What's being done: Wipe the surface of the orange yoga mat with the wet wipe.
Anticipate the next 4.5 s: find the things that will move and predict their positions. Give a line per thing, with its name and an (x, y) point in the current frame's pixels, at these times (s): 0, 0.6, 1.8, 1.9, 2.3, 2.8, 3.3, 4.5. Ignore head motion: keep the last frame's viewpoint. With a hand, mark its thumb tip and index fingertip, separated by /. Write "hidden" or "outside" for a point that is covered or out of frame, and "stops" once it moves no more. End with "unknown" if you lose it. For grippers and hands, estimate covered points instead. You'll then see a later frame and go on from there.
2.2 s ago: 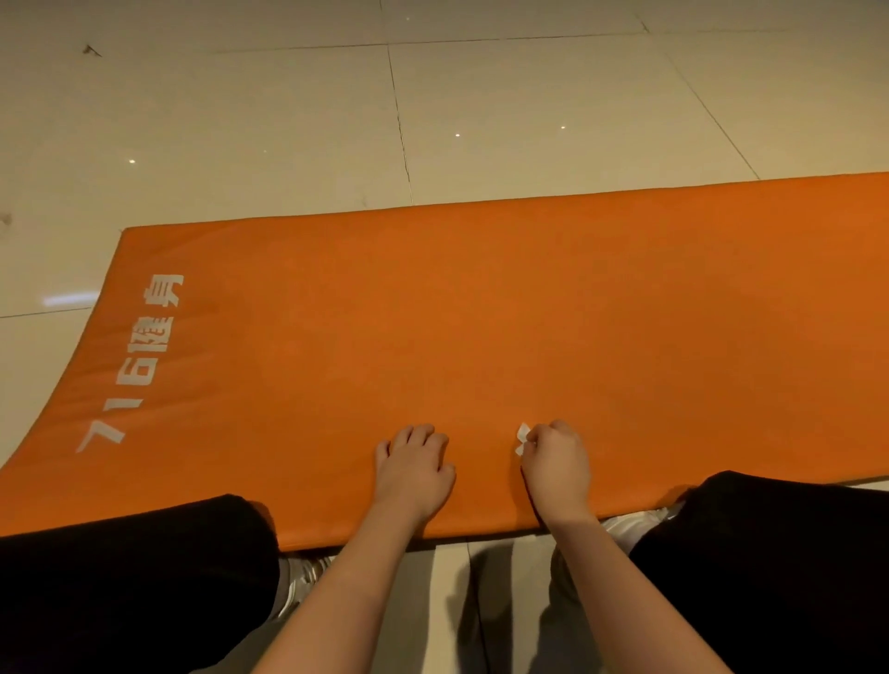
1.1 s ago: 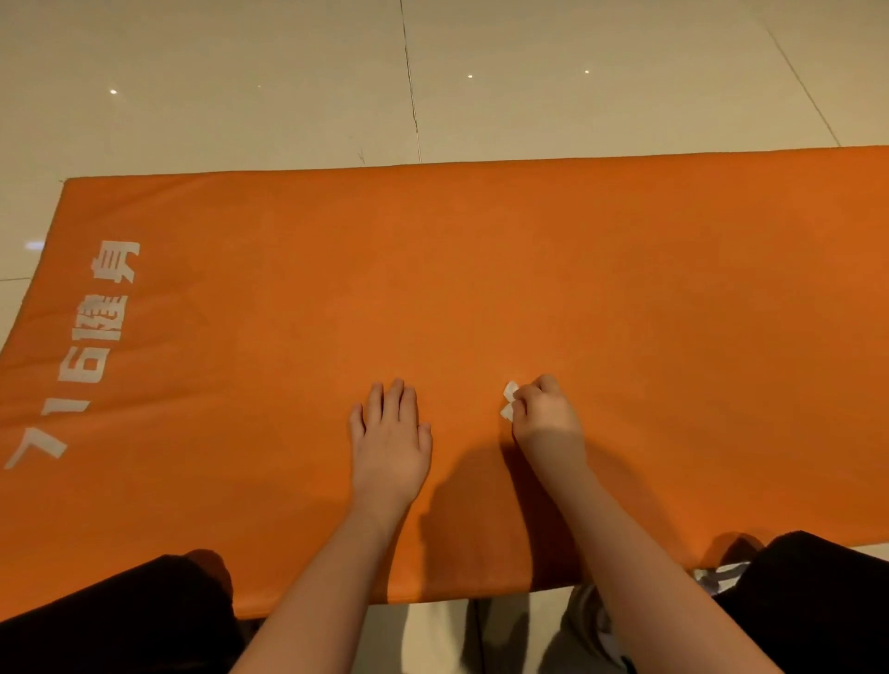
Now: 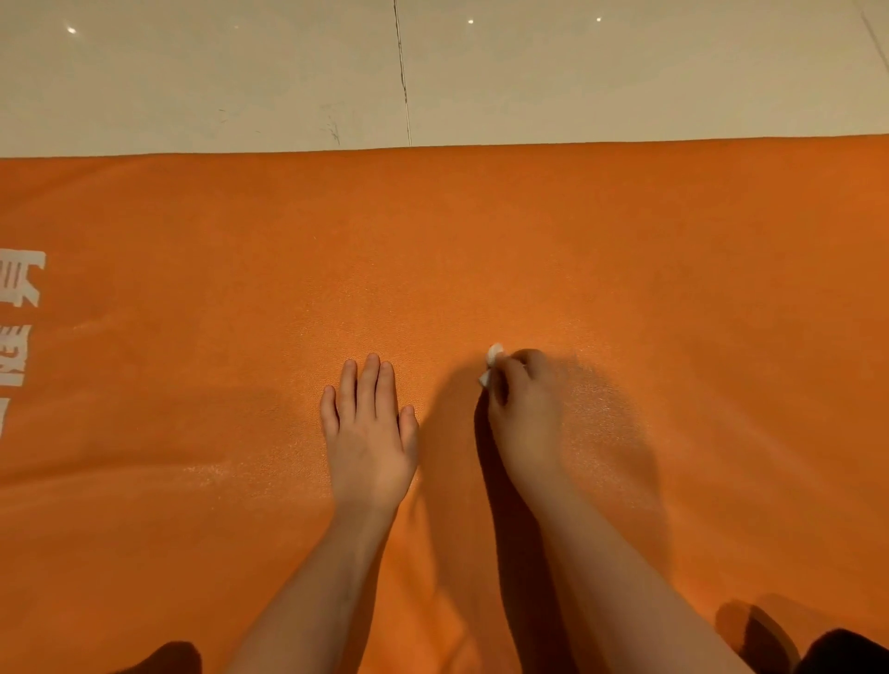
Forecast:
white wet wipe: (493, 364) (505, 342) (491, 267) (511, 252) (512, 225) (480, 208) (491, 167) (444, 191)
left hand: (402, 404)/(381, 368) (390, 332)/(373, 305) (380, 303)/(359, 275) (381, 302)/(359, 275) (384, 302)/(362, 275) (386, 303)/(363, 276) stops
right hand: (496, 371)/(494, 371) (509, 342)/(512, 338) (497, 272)/(498, 274) (516, 253)/(518, 256) (520, 230)/(515, 225) (488, 218)/(482, 213) (502, 161)/(501, 167) (453, 198)/(455, 204)

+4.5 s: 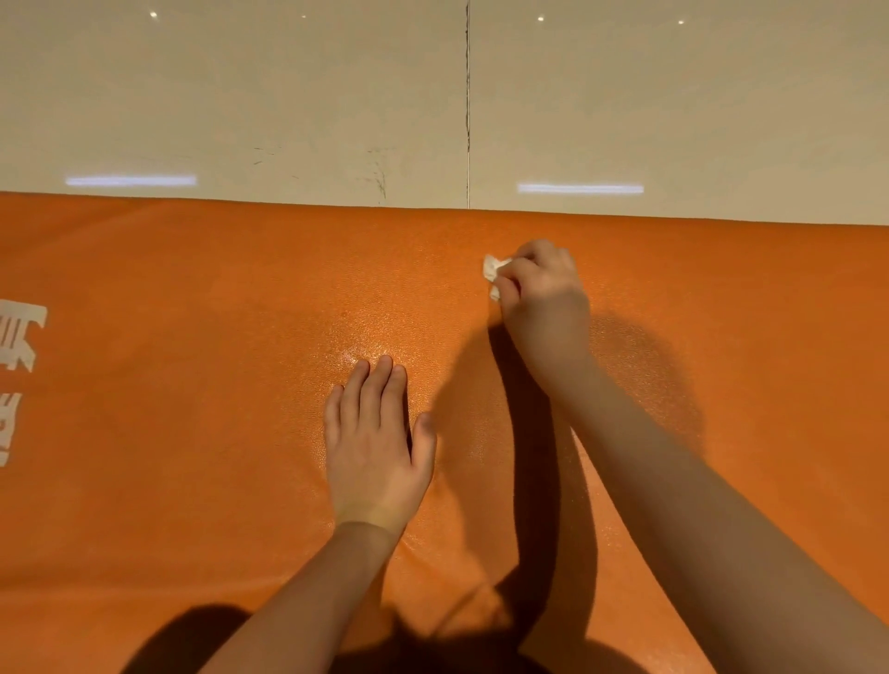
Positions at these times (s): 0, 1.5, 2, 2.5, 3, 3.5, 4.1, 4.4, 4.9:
white wet wipe: (496, 272) (533, 429) (494, 504) (458, 589) (476, 666) outside outside outside outside
left hand: (417, 407)/(392, 369) (390, 494)/(382, 439) (386, 498)/(379, 439) (389, 502)/(382, 449) (385, 603)/(376, 525) outside/(366, 621) outside outside outside
right hand: (505, 283)/(507, 289) (547, 452)/(534, 435) (494, 525)/(494, 510) (476, 613)/(470, 612) outside/(486, 661) outside outside outside outside

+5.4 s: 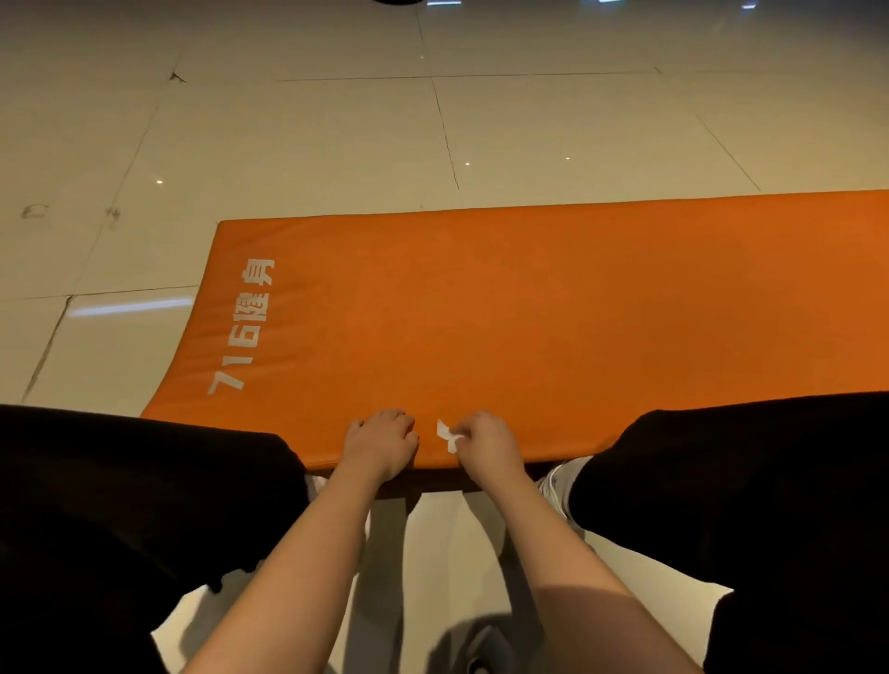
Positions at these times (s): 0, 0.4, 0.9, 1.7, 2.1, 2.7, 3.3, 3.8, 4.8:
white wet wipe: (449, 436) (439, 425) (439, 390) (409, 385) (408, 365) (428, 320) (427, 288) (422, 264) (417, 230)
left hand: (415, 427)/(412, 414) (401, 416)/(395, 397) (401, 414)/(397, 394) (375, 373)/(364, 350) (372, 386)/(365, 365) (371, 333)/(362, 318) (368, 279)/(355, 266) stops
right hand: (466, 433)/(453, 421) (454, 420)/(445, 414) (456, 391)/(451, 404) (416, 387)/(418, 392) (411, 369)/(408, 378) (434, 321)/(435, 326) (433, 300)/(428, 297) (431, 268)/(426, 269) (424, 233)/(423, 236)

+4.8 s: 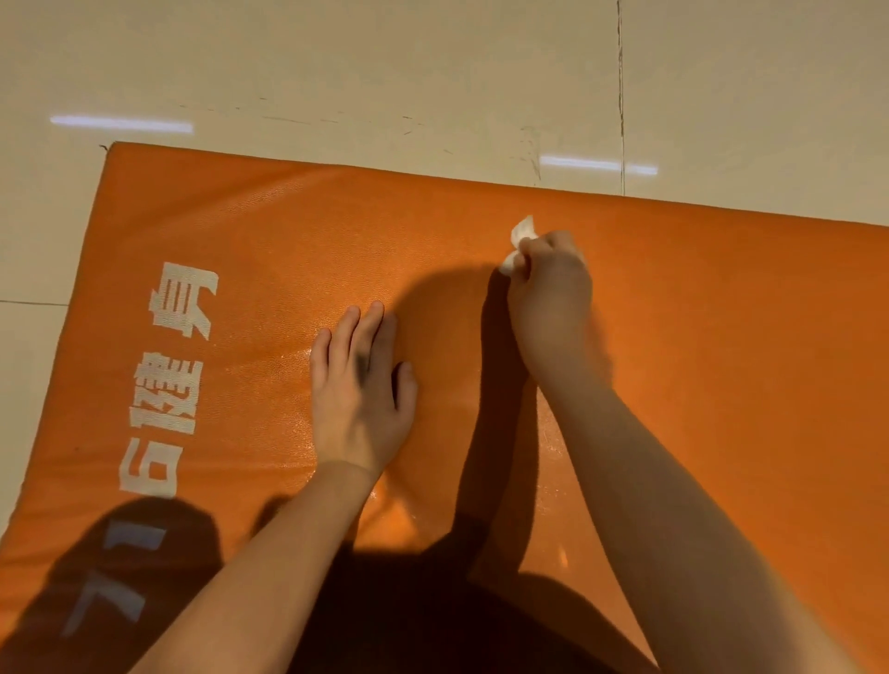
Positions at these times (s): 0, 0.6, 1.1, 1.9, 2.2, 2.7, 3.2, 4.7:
white wet wipe: (521, 242) (428, 200) (454, 245) (437, 354) (471, 364) (414, 433) (405, 484) outside
left hand: (398, 357)/(381, 316) (398, 359)/(382, 317) (397, 358)/(381, 319) (383, 363)/(382, 319) (380, 368)/(375, 316) (348, 449)/(339, 394) (348, 446)/(336, 389) (341, 612)/(350, 540)
right hand: (534, 257)/(529, 252) (444, 194)/(435, 188) (468, 258)/(461, 259) (451, 371)/(445, 372) (486, 378)/(474, 374) (425, 462)/(417, 455) (415, 511)/(410, 499) outside/(391, 671)

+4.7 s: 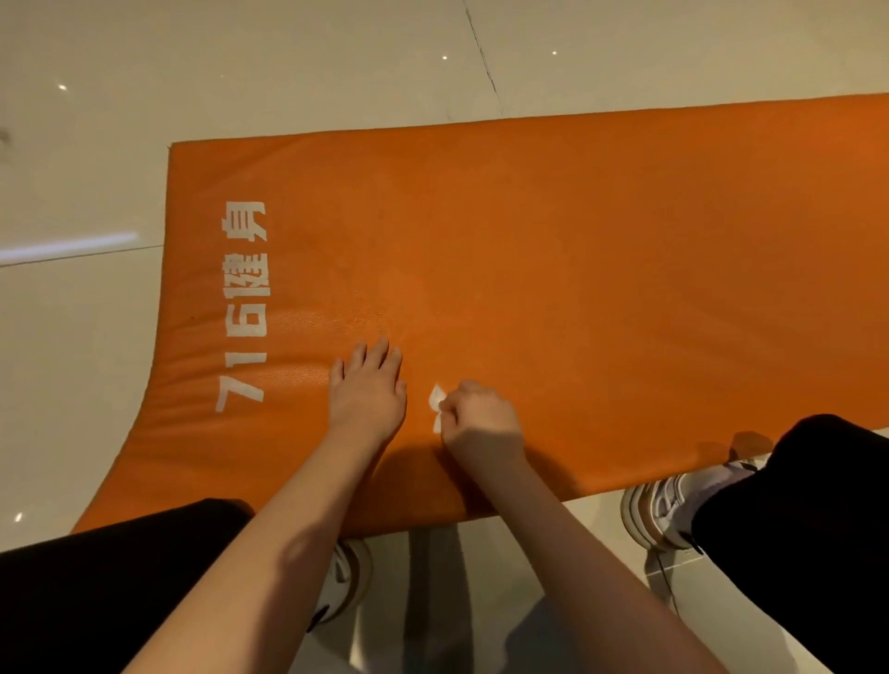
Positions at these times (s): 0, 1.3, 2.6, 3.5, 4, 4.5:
white wet wipe: (439, 407) (420, 482) (437, 387) (444, 322) (401, 301) (379, 276)
left hand: (401, 372)/(394, 338) (368, 457)/(361, 438) (346, 400)/(331, 367) (335, 333)/(319, 309) (335, 335)/(320, 315) (325, 250)/(307, 226)
right hand: (450, 402)/(443, 400) (441, 484)/(432, 472) (451, 394)/(449, 395) (447, 340)/(448, 342) (406, 313)/(406, 297) (387, 290)/(388, 289)

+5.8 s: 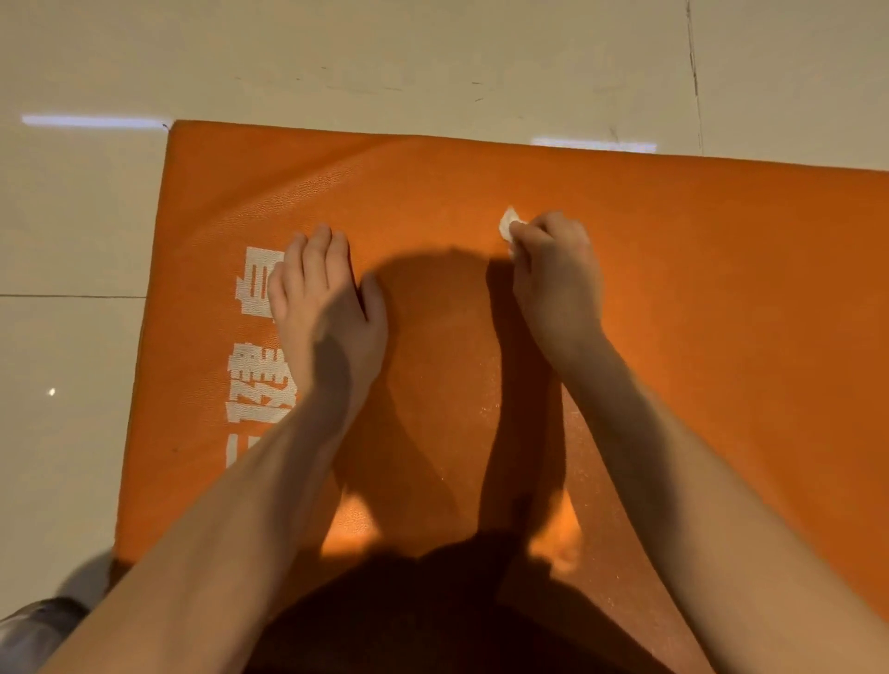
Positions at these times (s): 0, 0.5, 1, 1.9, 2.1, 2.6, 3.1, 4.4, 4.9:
white wet wipe: (510, 227) (513, 161) (378, 175) (465, 226) (422, 283) (466, 309) (493, 363) (403, 567) (435, 612)
left hand: (359, 269)/(329, 230) (359, 269)/(333, 236) (354, 267)/(331, 238) (349, 268)/(324, 229) (349, 273)/(328, 223) (363, 370)/(352, 321) (363, 371)/(351, 319) (371, 501)/(366, 437) (352, 617)/(359, 540)
right hand: (530, 248)/(522, 239) (530, 174)/(523, 161) (402, 182)/(389, 181) (485, 246)/(478, 239) (447, 301)/(442, 301) (487, 326)/(474, 303) (504, 391)/(498, 374) (416, 598)/(407, 582) (454, 632)/(447, 604)

